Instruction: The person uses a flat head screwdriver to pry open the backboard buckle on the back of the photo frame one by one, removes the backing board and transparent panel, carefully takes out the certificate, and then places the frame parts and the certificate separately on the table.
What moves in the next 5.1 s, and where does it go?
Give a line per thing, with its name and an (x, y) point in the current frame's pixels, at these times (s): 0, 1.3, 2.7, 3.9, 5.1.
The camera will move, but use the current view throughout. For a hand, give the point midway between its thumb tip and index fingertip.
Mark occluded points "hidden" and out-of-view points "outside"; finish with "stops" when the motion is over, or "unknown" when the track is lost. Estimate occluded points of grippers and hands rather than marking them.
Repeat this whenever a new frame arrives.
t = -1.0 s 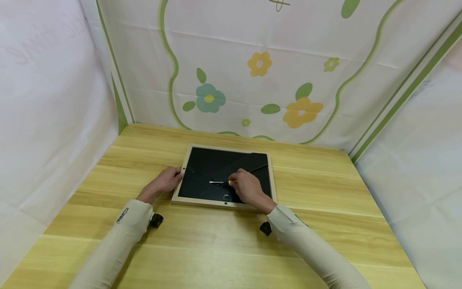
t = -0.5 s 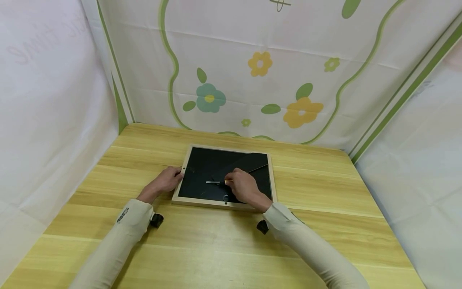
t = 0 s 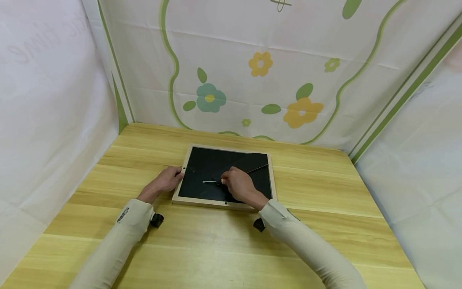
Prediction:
yellow-handled flat head screwdriver: (219, 182) (208, 180) (203, 179) stops
right hand: (221, 182) (209, 180) (203, 179) stops

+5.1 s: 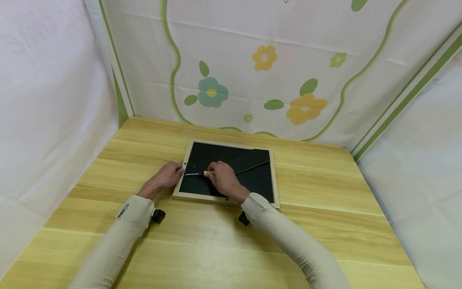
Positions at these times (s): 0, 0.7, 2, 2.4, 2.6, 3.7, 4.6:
yellow-handled flat head screwdriver: (203, 173) (206, 173) (206, 172) (206, 172) (206, 171) (201, 168) (194, 167)
right hand: (205, 175) (210, 174) (214, 171) (215, 170) (215, 170) (206, 165) (195, 164)

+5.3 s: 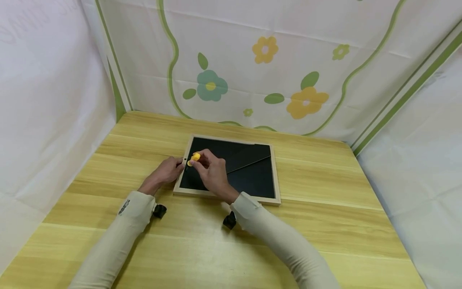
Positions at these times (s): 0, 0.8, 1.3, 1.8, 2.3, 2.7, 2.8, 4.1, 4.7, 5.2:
yellow-handled flat head screwdriver: (192, 161) (205, 167) (208, 168) (206, 169) (203, 167) (199, 163) (198, 162) (194, 160) (204, 170) (205, 168)
right hand: (190, 159) (213, 167) (216, 170) (214, 171) (211, 166) (204, 160) (202, 159) (195, 156) (210, 171) (210, 169)

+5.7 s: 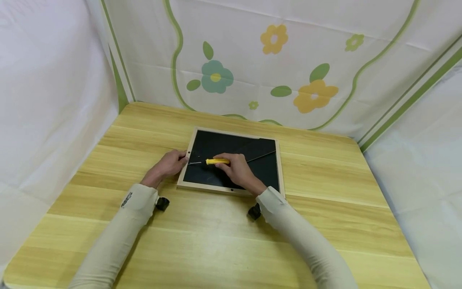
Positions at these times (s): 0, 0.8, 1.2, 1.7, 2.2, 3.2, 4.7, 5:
yellow-handled flat head screwdriver: (208, 161) (194, 153) (194, 153) (194, 153) (207, 160) (224, 166) (310, 165) (324, 171)
right hand: (213, 162) (192, 152) (190, 152) (190, 151) (207, 160) (228, 169) (315, 170) (329, 176)

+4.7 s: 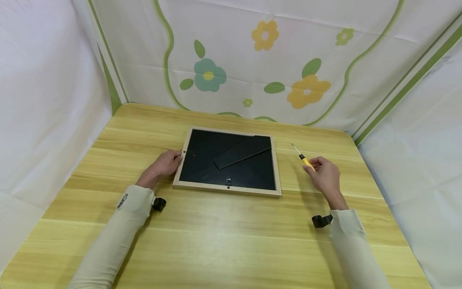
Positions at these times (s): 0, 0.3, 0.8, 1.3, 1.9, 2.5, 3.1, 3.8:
yellow-handled flat head screwdriver: (305, 161) (318, 166) (323, 171) (327, 174) (332, 179) (340, 186) (341, 187) hidden
right hand: (309, 166) (323, 171) (329, 177) (332, 180) (337, 186) (345, 193) (346, 196) unknown

